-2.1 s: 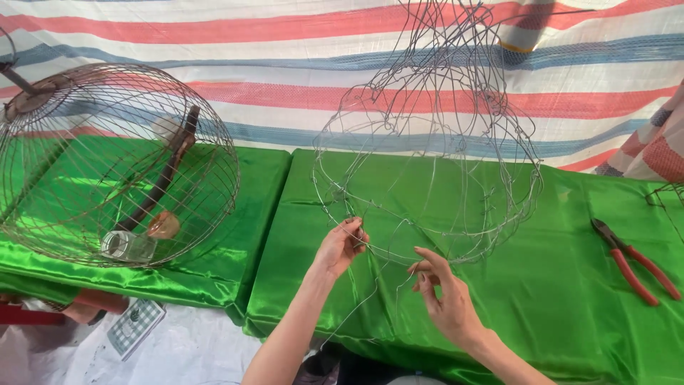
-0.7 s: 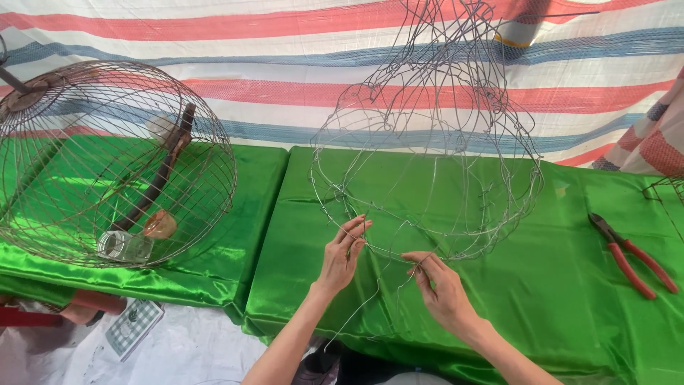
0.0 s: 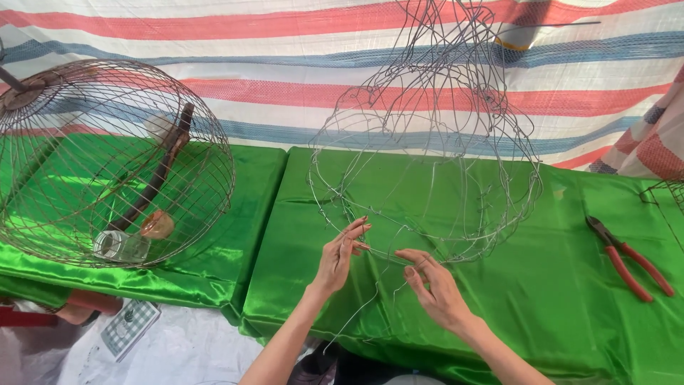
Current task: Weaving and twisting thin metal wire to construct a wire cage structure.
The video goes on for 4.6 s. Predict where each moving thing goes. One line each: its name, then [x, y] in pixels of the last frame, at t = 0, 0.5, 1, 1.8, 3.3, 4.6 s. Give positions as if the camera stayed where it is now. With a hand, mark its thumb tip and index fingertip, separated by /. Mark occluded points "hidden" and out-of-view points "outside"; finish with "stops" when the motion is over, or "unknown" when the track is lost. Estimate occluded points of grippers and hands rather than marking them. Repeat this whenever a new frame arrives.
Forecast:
left hand: [351, 239]/[367, 227] [364, 245]/[369, 231] [364, 246]/[367, 240] [362, 254]/[366, 257] [366, 256]/[370, 244] [364, 262]/[376, 254]
right hand: [408, 271]/[396, 254] [404, 269]/[392, 248] [405, 268]/[394, 243] [404, 268]/[395, 246] [430, 271]/[411, 256] [382, 287]/[364, 258]

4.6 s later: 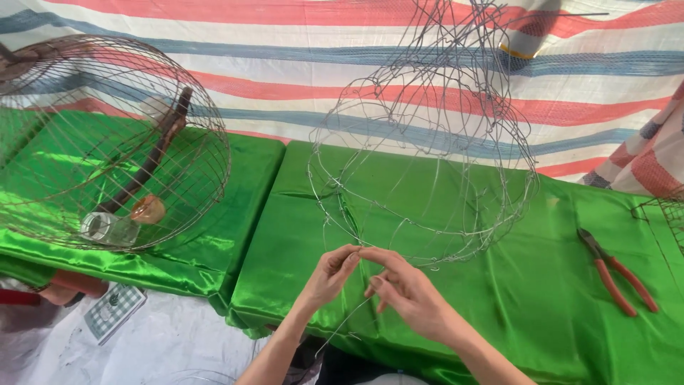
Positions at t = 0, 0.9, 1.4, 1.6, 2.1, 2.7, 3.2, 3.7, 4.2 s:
left hand: [355, 258]/[368, 251] [358, 262]/[369, 253] [353, 261]/[365, 259] [351, 260]/[358, 266] [352, 257]/[358, 248] [343, 251]/[351, 244] [356, 240]/[355, 230] [358, 235]/[368, 241] [366, 228]/[372, 232]
right hand: [372, 284]/[356, 254] [345, 286]/[369, 240] [352, 255]/[349, 238] [347, 251]/[345, 236] [350, 247]/[339, 244] [352, 244]/[337, 240] [352, 243]/[342, 233] [351, 249]/[346, 231] [354, 248]/[349, 231]

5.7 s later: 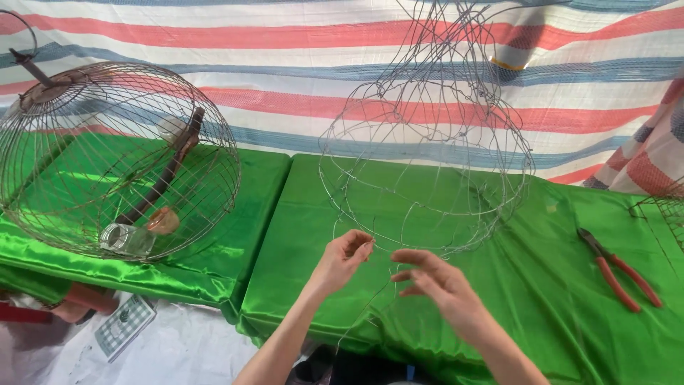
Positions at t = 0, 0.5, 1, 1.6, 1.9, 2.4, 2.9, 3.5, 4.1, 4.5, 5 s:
unfinished silver wire cage: [430, 139] [430, 144] [433, 133] [435, 126] [438, 129] [436, 127] [430, 126] stops
red-handled pliers: [605, 257] [605, 257] [605, 257] [616, 257] [620, 260] [620, 217] [436, 238] [421, 221] [419, 218] [416, 221] [415, 227]
left hand: [370, 248]/[374, 245] [374, 248]/[380, 245] [380, 233]/[387, 229] [379, 220]/[386, 217] [378, 224]/[386, 215] [379, 223]/[385, 215] [379, 223]/[392, 211] [367, 224]/[390, 206] [374, 226]/[389, 209] [373, 227]/[387, 211] [372, 227]/[385, 216]
right hand: [411, 277]/[394, 262] [469, 278]/[452, 269] [495, 255]/[479, 242] [608, 262]/[637, 270] [626, 287]/[639, 273] [648, 269]/[599, 228] [459, 262]/[441, 262] [425, 236]/[435, 232] [420, 233]/[433, 231] [422, 237]/[435, 234] [430, 236]/[436, 234]

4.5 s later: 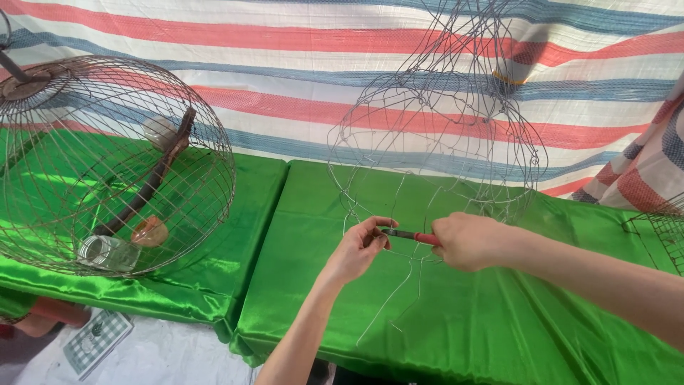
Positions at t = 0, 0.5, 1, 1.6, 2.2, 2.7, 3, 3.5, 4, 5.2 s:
red-handled pliers: [427, 238] [427, 245] [428, 249] [431, 237] [428, 237] [433, 240] [432, 244] [432, 245] [431, 245] [433, 253]
left hand: [382, 244]/[397, 227] [380, 243]/[394, 232] [386, 227]/[394, 231] [381, 233]/[393, 225] [389, 226]/[395, 223] [391, 223]/[397, 220] [392, 224]/[396, 219] [391, 227]/[395, 223] [389, 217]/[402, 212] [393, 208]/[403, 206]
right hand: [435, 256]/[446, 253] [442, 255]/[447, 252] [453, 262]/[442, 250] [462, 249]/[440, 231] [455, 246]/[440, 222] [437, 250]/[449, 238] [456, 260]/[450, 246] [460, 263]/[449, 251] [450, 258]/[449, 249] [427, 264]/[441, 275]

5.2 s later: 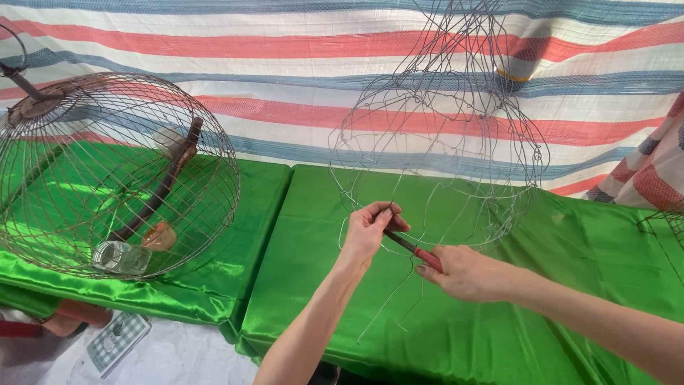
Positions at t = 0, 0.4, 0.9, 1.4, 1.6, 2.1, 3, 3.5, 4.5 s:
left hand: [389, 211]/[399, 209] [383, 224]/[401, 213] [374, 240]/[401, 210] [380, 242]/[401, 210] [383, 242]/[401, 210] [382, 242]/[401, 211] [383, 241]/[400, 210] [382, 239]/[397, 216] [388, 231]/[386, 249]
right hand: [422, 266]/[437, 278] [433, 277]/[433, 272] [436, 276]/[437, 275] [437, 266]/[440, 266] [430, 265]/[437, 266] [430, 262]/[441, 264] [431, 263]/[441, 269] [431, 257]/[446, 263] [428, 260]/[445, 269]

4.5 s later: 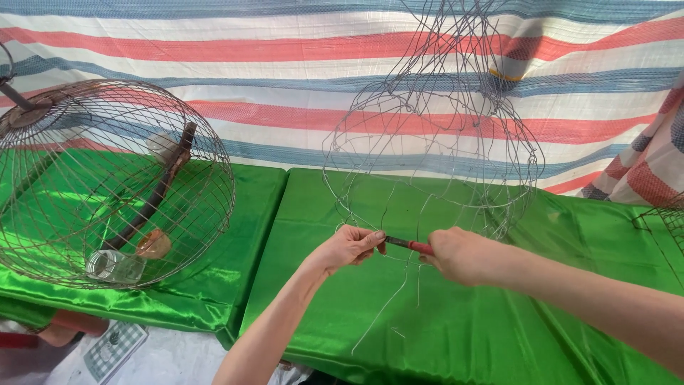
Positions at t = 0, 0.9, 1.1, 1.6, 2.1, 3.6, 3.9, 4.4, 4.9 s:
red-handled pliers: [422, 248] [422, 245] [423, 248] [426, 247] [422, 243] [411, 242] [413, 239] [412, 235] [409, 227]
left hand: [385, 234]/[383, 252] [374, 236]/[385, 245] [379, 245]/[389, 246] [377, 247]/[388, 246] [380, 235]/[390, 241] [366, 241]/[376, 233] [358, 221]/[375, 233] [370, 235]/[377, 232] [369, 237]/[377, 234]
right hand: [426, 263]/[443, 272] [428, 259]/[438, 270] [429, 263]/[439, 271] [432, 260]/[442, 268] [428, 256]/[437, 261] [416, 256]/[425, 267] [418, 255]/[429, 262] [417, 249]/[423, 251] [417, 240]/[422, 247]

